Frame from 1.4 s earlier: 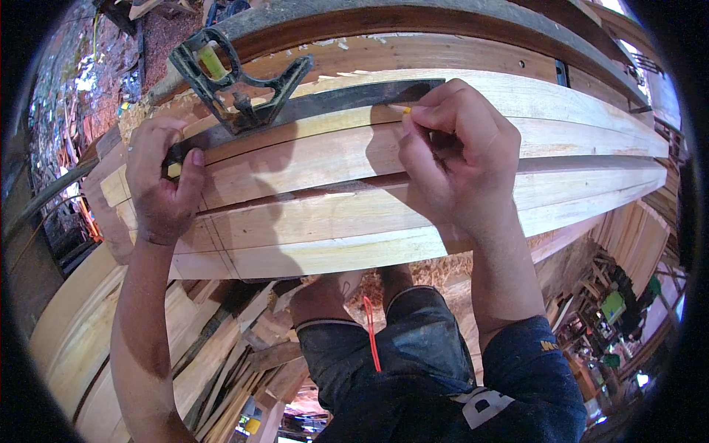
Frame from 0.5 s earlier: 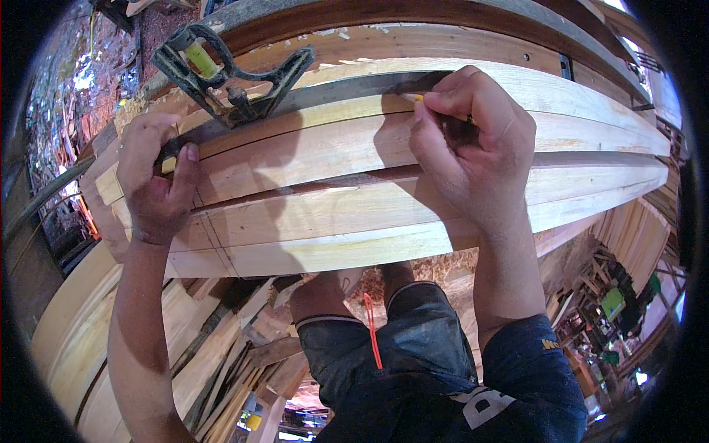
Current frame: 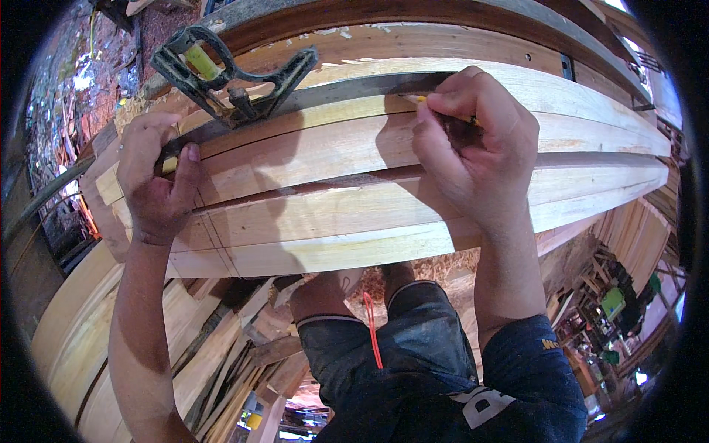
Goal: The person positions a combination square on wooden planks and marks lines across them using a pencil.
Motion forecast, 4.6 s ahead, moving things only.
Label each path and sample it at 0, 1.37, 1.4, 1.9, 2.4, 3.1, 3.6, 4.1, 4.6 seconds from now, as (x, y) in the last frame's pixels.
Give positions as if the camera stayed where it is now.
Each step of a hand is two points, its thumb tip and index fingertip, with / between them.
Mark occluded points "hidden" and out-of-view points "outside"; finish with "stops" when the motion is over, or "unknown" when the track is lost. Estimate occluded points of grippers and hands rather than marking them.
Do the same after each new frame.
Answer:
yellow pencil: (422, 99) (428, 123) (428, 121) (402, 102) (399, 101) (456, 88) (481, 74) (478, 71) (484, 73)
right hand: (423, 109)/(441, 111) (426, 127)/(445, 126) (427, 132)/(447, 131) (409, 115)/(420, 111) (406, 115)/(417, 111) (449, 94)/(467, 99) (451, 78)/(446, 53) (453, 76)/(449, 59) (455, 74)/(449, 58)

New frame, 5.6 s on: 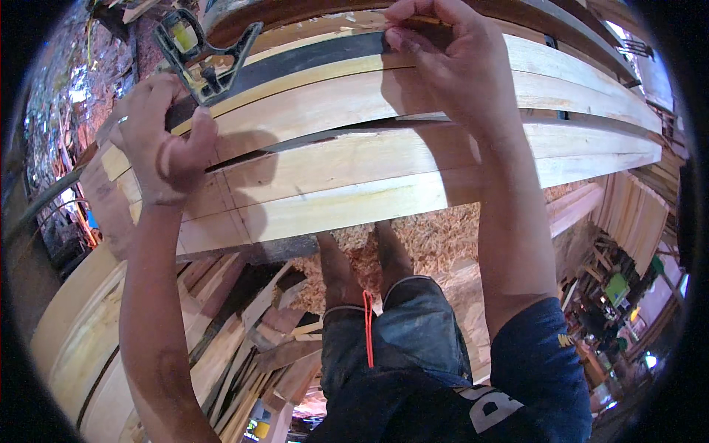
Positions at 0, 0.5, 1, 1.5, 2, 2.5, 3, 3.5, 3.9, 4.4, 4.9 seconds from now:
yellow pencil: (427, 20) (432, 25) (426, 22) (428, 24) (435, 26) (449, 42) (350, 70) (350, 69) (349, 69) (369, 76) (440, 26)
left hand: (196, 106)/(175, 90) (223, 100)/(192, 85) (218, 95)/(191, 84) (219, 97)/(190, 88) (225, 97)/(196, 88) stops
right hand: (398, 34)/(403, 23) (395, 38)/(396, 25) (392, 36)/(401, 31) (392, 36)/(400, 28) (422, 25)/(415, 11) (426, 33)/(435, 35) (351, 81)/(365, 74) (352, 83)/(366, 72) (351, 83)/(363, 71) (357, 86)/(369, 77) (414, 27)/(406, 6)

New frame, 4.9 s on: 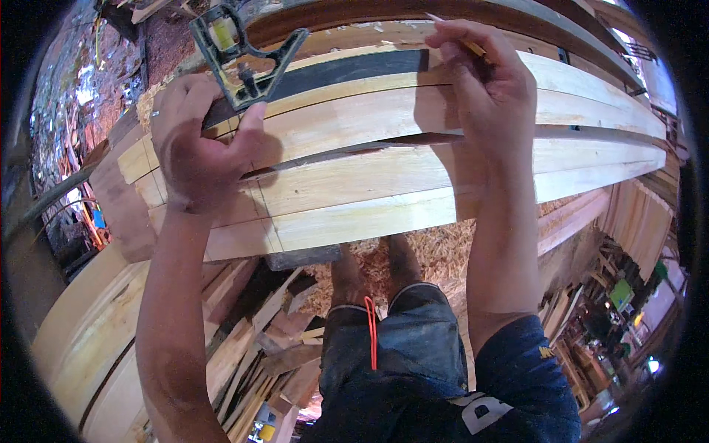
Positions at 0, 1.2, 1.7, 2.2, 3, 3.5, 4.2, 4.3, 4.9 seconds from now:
metal combination square: (269, 87) (268, 90) (266, 91) (267, 90) (272, 90) (272, 90) (260, 91) (253, 96) (208, 112)
yellow pencil: (470, 44) (429, 54) (471, 40) (474, 45) (368, 82) (366, 82) (394, 8) (384, 12) (392, 33)
left hand: (257, 104)/(228, 90) (251, 105)/(223, 94) (248, 105)/(223, 87) (252, 105)/(226, 90) (255, 106)/(226, 94) (255, 107)/(227, 92) (247, 106)/(219, 93) (238, 114)/(210, 100) (202, 128)/(175, 119)
right hand: (445, 45)/(439, 23) (403, 59)/(395, 38) (465, 37)/(442, 16) (456, 40)/(453, 21) (372, 96)/(382, 86) (370, 88)/(381, 87) (421, 28)/(409, 12) (401, 35)/(387, 18) (360, 62)/(355, 46)

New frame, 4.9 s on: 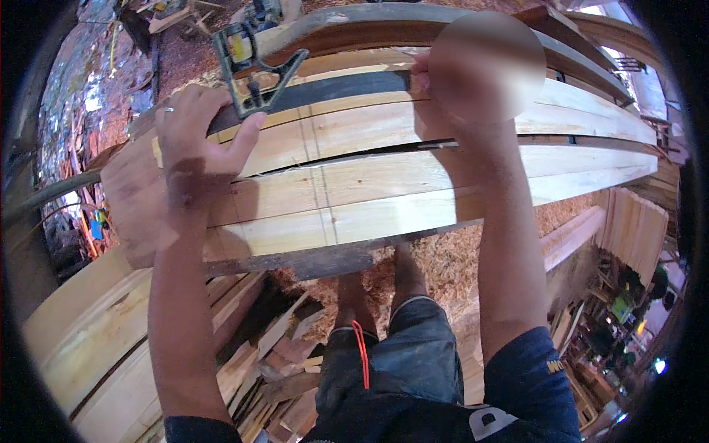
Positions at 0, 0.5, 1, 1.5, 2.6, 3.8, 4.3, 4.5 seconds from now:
metal combination square: (273, 100) (273, 99) (272, 100) (276, 103) (259, 95) (289, 103) (275, 101) (240, 117)
yellow pencil: (441, 54) (446, 70) (443, 72) (445, 72) (501, 86) (515, 89) (510, 90) (479, 86)
left hand: (257, 118)/(230, 104) (257, 116)/(235, 97) (255, 117)/(232, 104) (258, 119)/(234, 103) (242, 114)/(237, 91) (265, 123)/(241, 103) (258, 117)/(239, 95) (226, 131)/(215, 104)
right hand: (416, 75)/(414, 61) (427, 79)/(421, 65) (415, 81)/(414, 67) (425, 77)/(420, 69) (483, 104)/(497, 88) (497, 111)/(509, 88) (492, 113)/(508, 92) (455, 113)/(467, 90)

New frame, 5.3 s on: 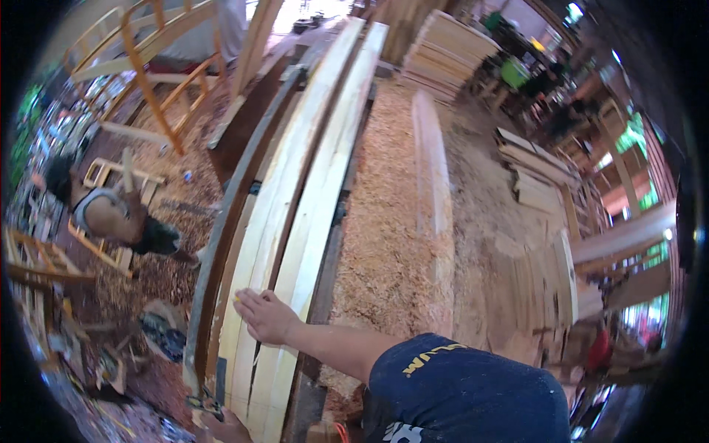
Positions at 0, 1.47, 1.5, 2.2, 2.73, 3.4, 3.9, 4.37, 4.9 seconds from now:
metal combination square: (217, 399) (225, 392) stops
yellow pencil: (238, 297) (246, 293) stops
left hand: (223, 407)/(203, 406) (234, 400)/(220, 403) (235, 400)/(220, 403) (232, 397)/(218, 400) (234, 399)/(220, 402) (236, 399)/(210, 394) stops
right hand: (250, 322)/(238, 298) (259, 313)/(249, 292) stops

